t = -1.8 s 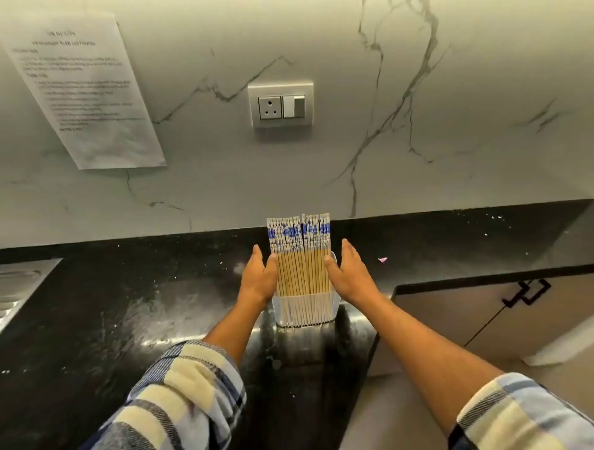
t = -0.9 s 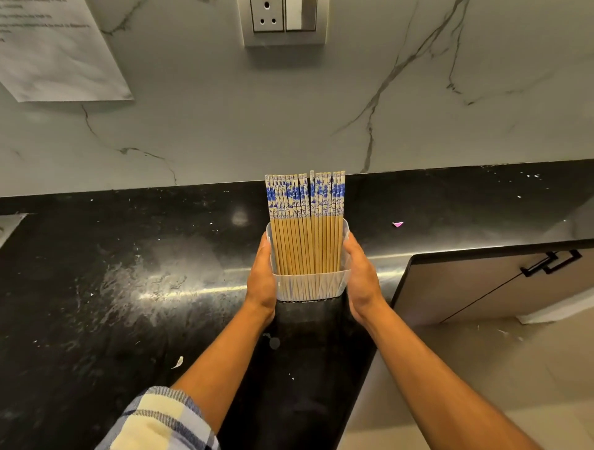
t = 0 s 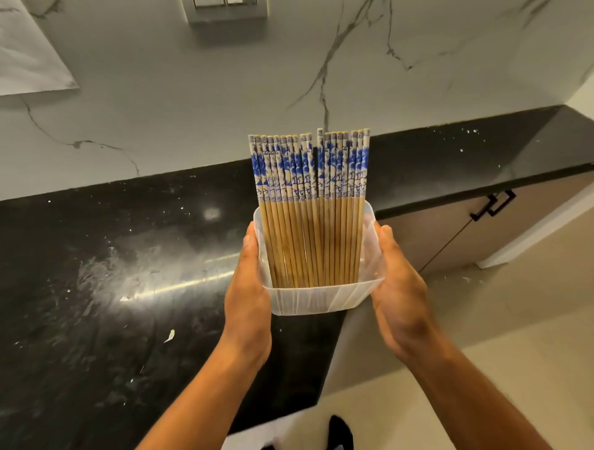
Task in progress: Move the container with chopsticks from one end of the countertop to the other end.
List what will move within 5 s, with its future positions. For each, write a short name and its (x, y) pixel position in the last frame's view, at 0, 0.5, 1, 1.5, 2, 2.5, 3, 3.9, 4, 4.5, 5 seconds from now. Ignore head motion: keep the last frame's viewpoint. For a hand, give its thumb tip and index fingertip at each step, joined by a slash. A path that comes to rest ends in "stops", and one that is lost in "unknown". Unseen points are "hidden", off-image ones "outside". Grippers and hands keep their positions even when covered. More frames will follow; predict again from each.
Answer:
clear plastic chopstick container: (318, 264) (277, 393) outside hidden hidden hidden hidden hidden hidden hidden hidden
left hand: (255, 231)/(274, 215) (205, 362)/(239, 323) outside unknown
right hand: (384, 228)/(349, 213) (353, 380)/(325, 340) outside unknown

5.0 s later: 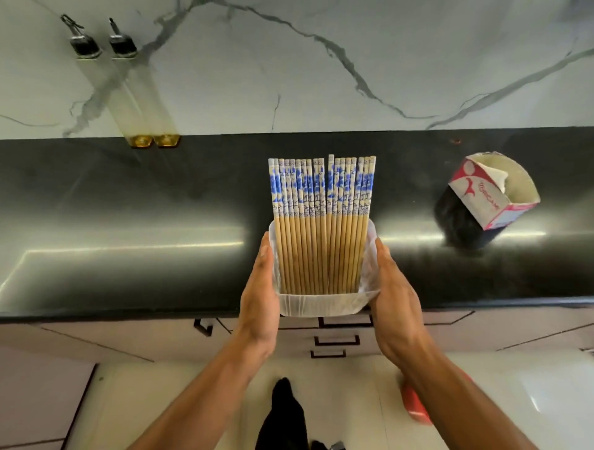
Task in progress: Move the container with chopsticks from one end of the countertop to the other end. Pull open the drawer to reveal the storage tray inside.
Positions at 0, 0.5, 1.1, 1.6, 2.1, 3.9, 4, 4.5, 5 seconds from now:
clear plastic chopstick container: (324, 274) (306, 212) (309, 197) (306, 209) stops
left hand: (271, 243)/(291, 229) (264, 176)/(283, 173) (274, 166)/(296, 161) (272, 178)/(290, 175) (272, 179)/(289, 178) unknown
right hand: (382, 241)/(367, 219) (348, 177)/(338, 167) (345, 166)/(333, 163) (340, 177)/(328, 175) (341, 181)/(330, 176) (411, 303)/(396, 283) (408, 309)/(394, 290) (369, 357)/(374, 328) (359, 353)/(363, 322)

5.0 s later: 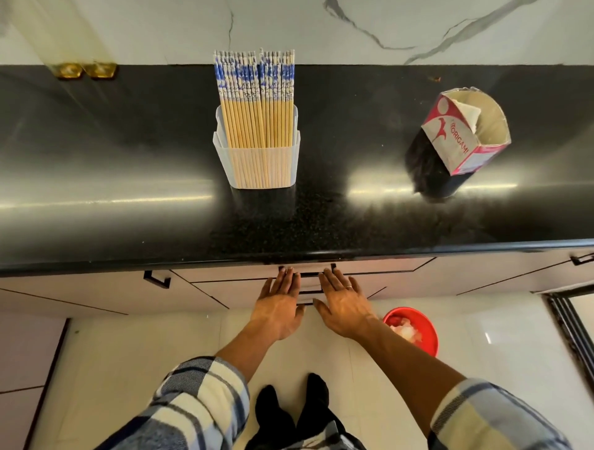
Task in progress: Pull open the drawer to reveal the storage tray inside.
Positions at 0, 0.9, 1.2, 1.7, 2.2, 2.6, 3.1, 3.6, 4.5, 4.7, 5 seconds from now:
kitchen drawer with black handle: (307, 270) (308, 272) (308, 275) (308, 278) (316, 303) (318, 331) (323, 358) (324, 365) (325, 360) stops
left hand: (301, 302)/(295, 270) (289, 303)/(292, 270) (289, 309)/(292, 275) (291, 321)/(294, 287) (293, 375)/(298, 334) (293, 435)/(300, 386) outside outside outside outside (271, 421)/(253, 360)
right hand: (316, 299)/(322, 270) (322, 300)/(323, 269) (323, 307)/(323, 275) (324, 321)/(325, 288) (332, 378)/(331, 335) (333, 437)/(336, 384) outside/(343, 449) outside unknown

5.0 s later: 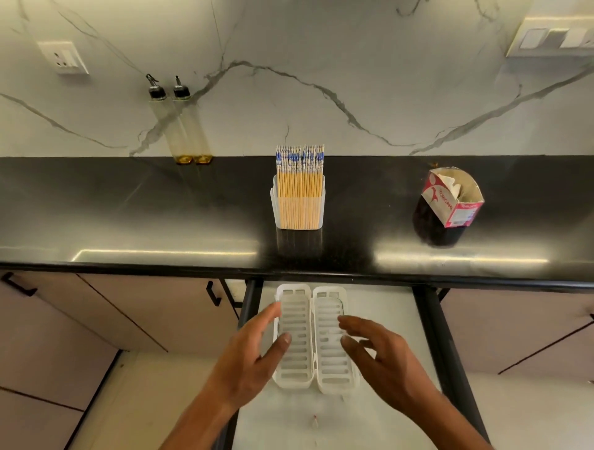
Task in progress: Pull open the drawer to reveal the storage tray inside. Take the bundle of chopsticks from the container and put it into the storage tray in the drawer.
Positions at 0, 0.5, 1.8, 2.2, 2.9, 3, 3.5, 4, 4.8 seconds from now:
white slotted hinged storage tray: (314, 338) (314, 338) (314, 338) (313, 329) (308, 368) (307, 371) (304, 376) (303, 367) (303, 367)
left hand: (293, 335)/(285, 300) (259, 234)/(252, 213) (296, 270)/(298, 258) (299, 378)/(301, 362) (282, 429)/(297, 426) (285, 429)/(299, 428) (291, 432)/(303, 429) (297, 380)/(299, 384) (300, 142)/(300, 142)
right hand: (342, 339)/(335, 316) (318, 245)/(319, 230) (322, 267)/(320, 258) (324, 371)/(325, 366) (335, 441)/(314, 424) (328, 439)/(312, 431) (315, 439)/(310, 448) (320, 392)/(312, 392) (323, 148)/(324, 147)

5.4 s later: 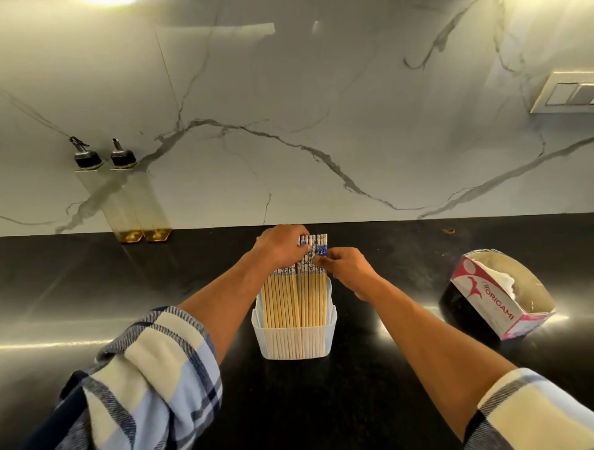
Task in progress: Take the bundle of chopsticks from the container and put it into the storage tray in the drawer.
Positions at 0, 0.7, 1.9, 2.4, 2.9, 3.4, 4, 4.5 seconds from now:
bundle of blue-patterned wooden chopsticks: (321, 292) (322, 281) (365, 443) outside outside outside outside outside
left hand: (310, 245)/(308, 235) (307, 238)/(305, 215) outside outside outside outside outside outside
right hand: (317, 256)/(315, 261) (317, 245)/(317, 250) (358, 390)/(352, 387) outside outside outside outside outside

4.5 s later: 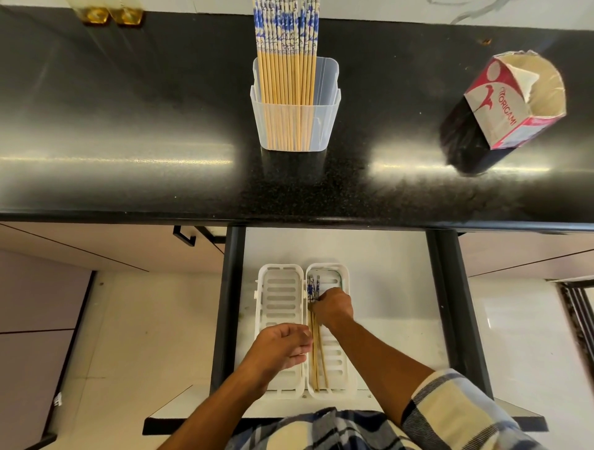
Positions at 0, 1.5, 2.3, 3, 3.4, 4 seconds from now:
bundle of blue-patterned wooden chopsticks: hidden hidden hidden (306, 75) (316, 52) (353, 11)
left hand: (310, 333)/(311, 331) (312, 337)/(316, 336) outside outside outside (350, 86)/(366, 85)
right hand: (317, 305)/(321, 305) (326, 337)/(325, 336) (337, 7)/(337, 7) (302, 9)/(298, 8) outside outside

